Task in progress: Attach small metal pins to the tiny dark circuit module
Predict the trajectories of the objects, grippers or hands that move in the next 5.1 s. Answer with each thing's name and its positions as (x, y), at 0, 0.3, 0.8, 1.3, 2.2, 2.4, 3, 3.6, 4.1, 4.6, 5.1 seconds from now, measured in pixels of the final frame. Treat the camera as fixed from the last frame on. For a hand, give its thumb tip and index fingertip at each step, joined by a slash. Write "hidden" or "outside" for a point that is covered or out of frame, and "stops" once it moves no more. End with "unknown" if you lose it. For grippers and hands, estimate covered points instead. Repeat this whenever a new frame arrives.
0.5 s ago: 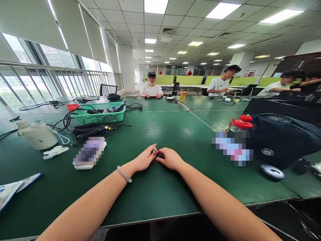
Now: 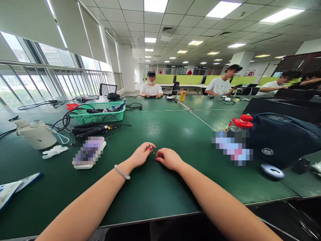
left hand: (152, 148)/(155, 149) (152, 150)/(156, 149) (152, 152)/(155, 147) (155, 154)/(157, 148) (156, 155)/(159, 149) (157, 156)/(160, 149) (155, 154)/(159, 149) (154, 151)/(156, 147) (154, 150)/(155, 146) (155, 152)/(158, 148) (154, 154)/(158, 147)
right hand: (156, 159)/(157, 158) (157, 159)/(157, 158) (159, 155)/(156, 156) (159, 151)/(157, 151) (158, 151)/(157, 152) (158, 151)/(157, 153) stops

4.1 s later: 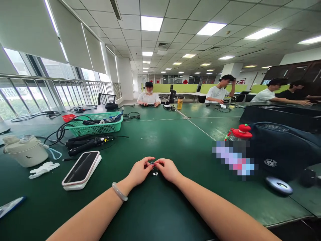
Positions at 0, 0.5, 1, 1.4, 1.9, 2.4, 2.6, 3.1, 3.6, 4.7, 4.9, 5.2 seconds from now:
tiny dark circuit module: (152, 163) (153, 165) (153, 168) (153, 169) (150, 165) (149, 164) (149, 163) (150, 164) (150, 165) (153, 169) stops
left hand: (153, 165)/(155, 160) (154, 167)/(158, 162) (154, 170)/(158, 162) (153, 172)/(158, 162) (151, 165)/(154, 163) (150, 164)/(152, 161) (150, 163)/(151, 161) (150, 165)/(152, 162) (151, 167)/(152, 164) (154, 172)/(154, 168) stops
right hand: (156, 164)/(154, 167) (156, 165)/(155, 168) (156, 166)/(155, 169) (156, 168)/(155, 170) (156, 175)/(156, 174) (157, 174)/(157, 175) (159, 171)/(157, 172) (160, 166)/(158, 170) (165, 170)/(159, 171) (161, 168)/(160, 170) (157, 168)/(156, 171) (157, 170)/(155, 172)

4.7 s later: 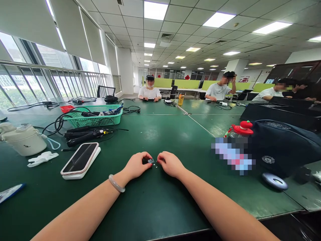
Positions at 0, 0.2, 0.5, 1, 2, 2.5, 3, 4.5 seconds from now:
right hand: (159, 161)/(159, 163) (156, 161)/(154, 164) (155, 163)/(153, 165) (156, 162)/(155, 164) (154, 163)/(157, 161) (154, 169)/(155, 166) (157, 166)/(157, 167) (158, 165)/(158, 167)

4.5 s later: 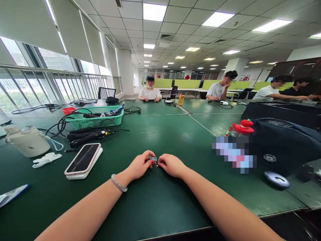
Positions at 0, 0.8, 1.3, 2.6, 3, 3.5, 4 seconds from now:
right hand: (160, 165)/(160, 166) (162, 165)/(161, 166) (161, 165)/(160, 167) (163, 161)/(163, 163) (157, 167)/(158, 168) (158, 160)/(157, 162) (158, 160)/(156, 161)

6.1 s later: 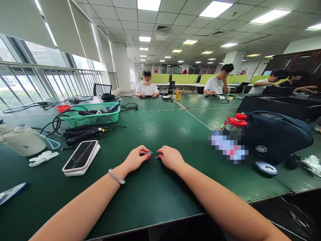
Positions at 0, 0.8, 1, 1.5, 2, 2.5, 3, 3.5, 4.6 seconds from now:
left hand: (151, 156)/(149, 153) (151, 158)/(151, 155) (151, 159)/(150, 156) (151, 160)/(150, 156) (151, 160)/(150, 156) (152, 160)/(151, 156) (152, 159)/(151, 155) (152, 153)/(154, 152) (116, 150)/(119, 149)
right hand: (159, 155)/(158, 153) (160, 155)/(158, 154) (162, 155)/(160, 156) (158, 154)/(157, 150) (160, 155)/(158, 156) (158, 152)/(156, 154) (155, 153)/(152, 153) (152, 157)/(154, 156) (157, 155)/(156, 158)

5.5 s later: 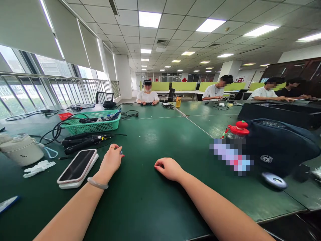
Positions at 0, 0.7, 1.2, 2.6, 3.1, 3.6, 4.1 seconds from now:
tiny dark circuit module: (121, 153) (139, 161) hidden (146, 168) (145, 163) (145, 165) (148, 163)
left hand: (122, 153)/(122, 149) (141, 160)/(141, 164) (135, 160)/(135, 162) (151, 171)/(150, 173) (146, 161)/(148, 167) (146, 163)/(151, 163) (146, 164)/(151, 160)

